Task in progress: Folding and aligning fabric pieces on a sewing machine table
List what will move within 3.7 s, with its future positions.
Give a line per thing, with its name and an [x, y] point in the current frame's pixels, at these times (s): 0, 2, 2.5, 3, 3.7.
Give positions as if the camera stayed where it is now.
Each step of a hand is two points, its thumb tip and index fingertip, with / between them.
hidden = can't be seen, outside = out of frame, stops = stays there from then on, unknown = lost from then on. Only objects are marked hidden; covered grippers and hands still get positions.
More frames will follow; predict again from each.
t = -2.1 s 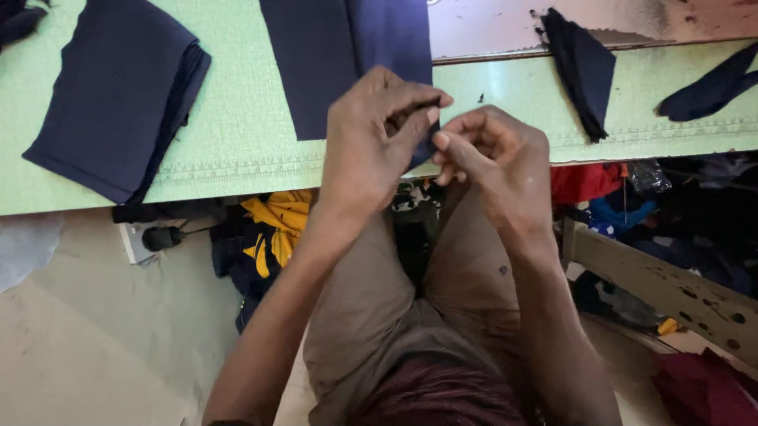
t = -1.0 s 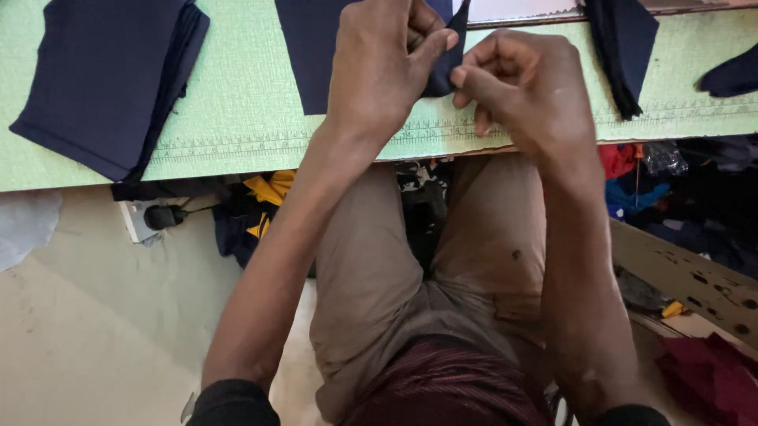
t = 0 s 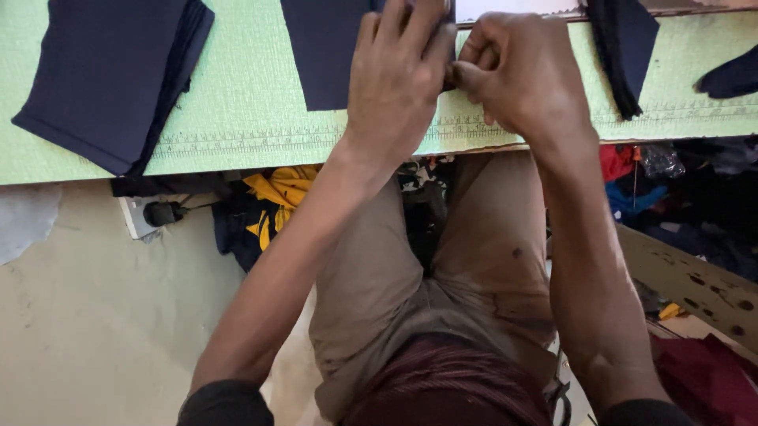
navy fabric panel: [343, 41] outside outside outside outside
small navy fabric triangle: [449, 57] outside outside hidden hidden
left hand: [438, 39]/[440, 41] outside outside unknown

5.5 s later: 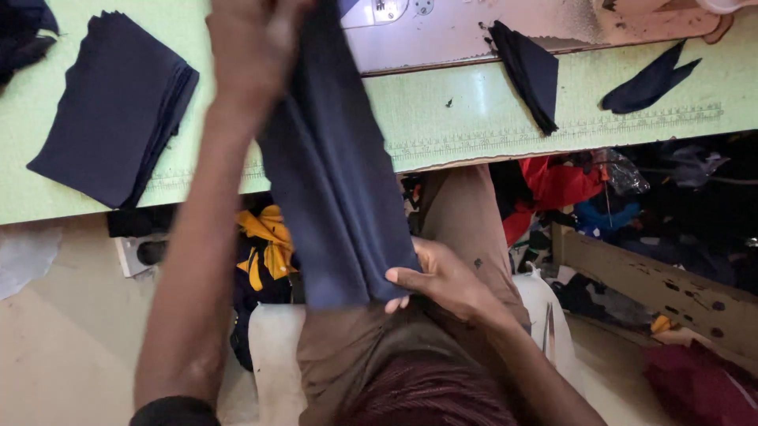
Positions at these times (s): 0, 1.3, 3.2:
navy fabric panel: [332, 166] [368, 147] [339, 126]
small navy fabric triangle: hidden [512, 101] [362, 44]
left hand: [330, 8]/outside [411, 122]/[407, 97] unknown
right hand: [384, 273]/[384, 263] [517, 107]/[526, 98] [369, 52]/[364, 49]

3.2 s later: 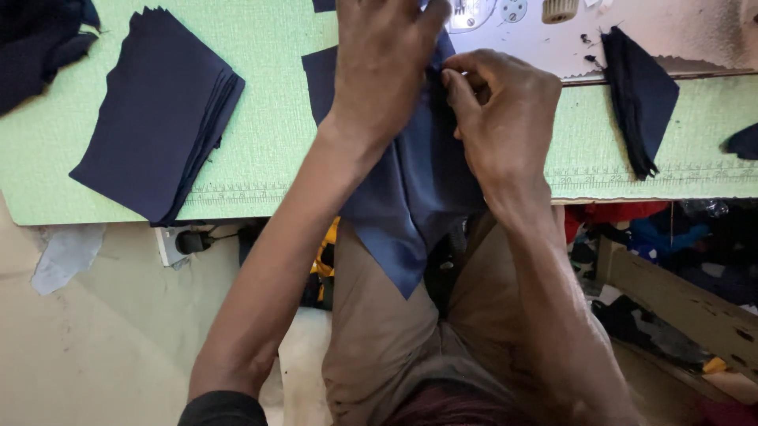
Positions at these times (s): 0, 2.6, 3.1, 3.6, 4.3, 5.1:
navy fabric panel: [400, 154] [389, 132] [406, 117] [405, 118] [385, 93] [375, 98]
right hand: [446, 71]/[440, 67] outside/[743, 153] [439, 209]/[437, 178] [450, 197]/[441, 179] [619, 4]/[621, 6] [485, 106]/[477, 100]

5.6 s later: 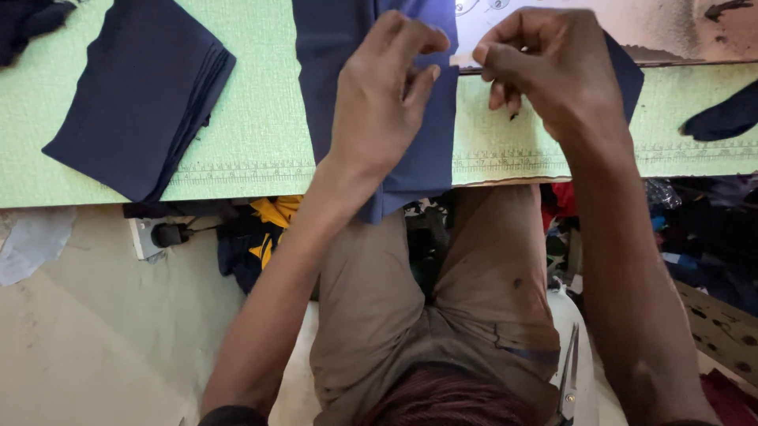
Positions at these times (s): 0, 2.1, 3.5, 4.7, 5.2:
navy fabric panel: [373, 71] hidden [380, 56] stops
small navy fabric triangle: hidden hidden [600, 80] [484, 116] [486, 120]
right hand: [474, 54]/[477, 63] [581, 107]/[584, 97] [608, 92]/[608, 97] [490, 127]/[513, 94] [502, 118]/[504, 123]

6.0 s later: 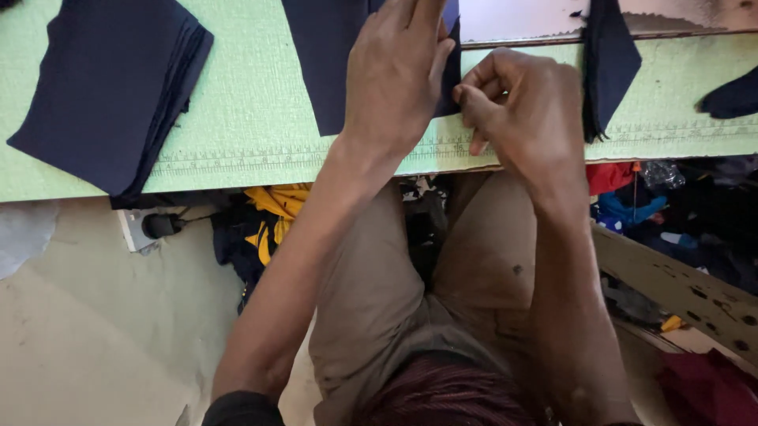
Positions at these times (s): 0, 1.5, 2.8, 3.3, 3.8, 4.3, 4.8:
navy fabric panel: [349, 53] [364, 26] outside outside outside outside outside
small navy fabric triangle: [450, 71] [441, 51] outside outside hidden hidden hidden
navy fabric panel: hidden hidden hidden hidden hidden [103, 87] [112, 72]
left hand: [444, 51]/[449, 11] [445, 80]/[451, 40] outside [420, 0]/outside outside [136, 58]/[122, 65] [131, 45]/[133, 57]
right hand: [458, 86]/[463, 106] [475, 20]/[460, 1] unknown

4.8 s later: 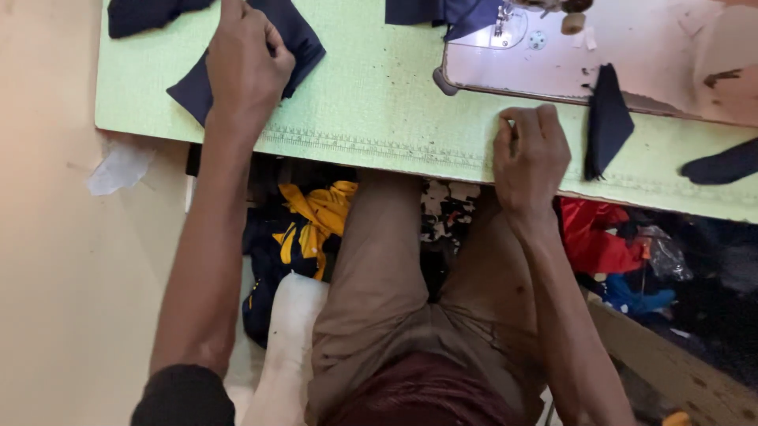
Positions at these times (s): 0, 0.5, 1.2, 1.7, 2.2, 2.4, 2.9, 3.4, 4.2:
navy fabric panel: [255, 59] [347, 113] [383, 202] [445, 155] [451, 125] [449, 121] [455, 99] [455, 99] [447, 114]
small navy fabric triangle: hidden hidden hidden hidden [607, 109] [602, 111] [579, 120] [499, 105] [485, 61]
left hand: [267, 48]/[269, 54] [399, 132]/[396, 131] [330, 40]/[363, 23] [470, 75]/[483, 43] [485, 116]/[486, 62] [483, 111]/[485, 61] [572, 135]/[569, 128] [495, 96]/[497, 89] [479, 37]/[481, 25]
right hand: [508, 121]/[505, 118] [446, 159]/[470, 107] [417, 290]/[421, 275] [499, 257]/[498, 251] [591, 124]/[605, 128] [591, 126]/[597, 129] [589, 127]/[598, 122] [512, 117]/[523, 117] [496, 71]/[500, 79]

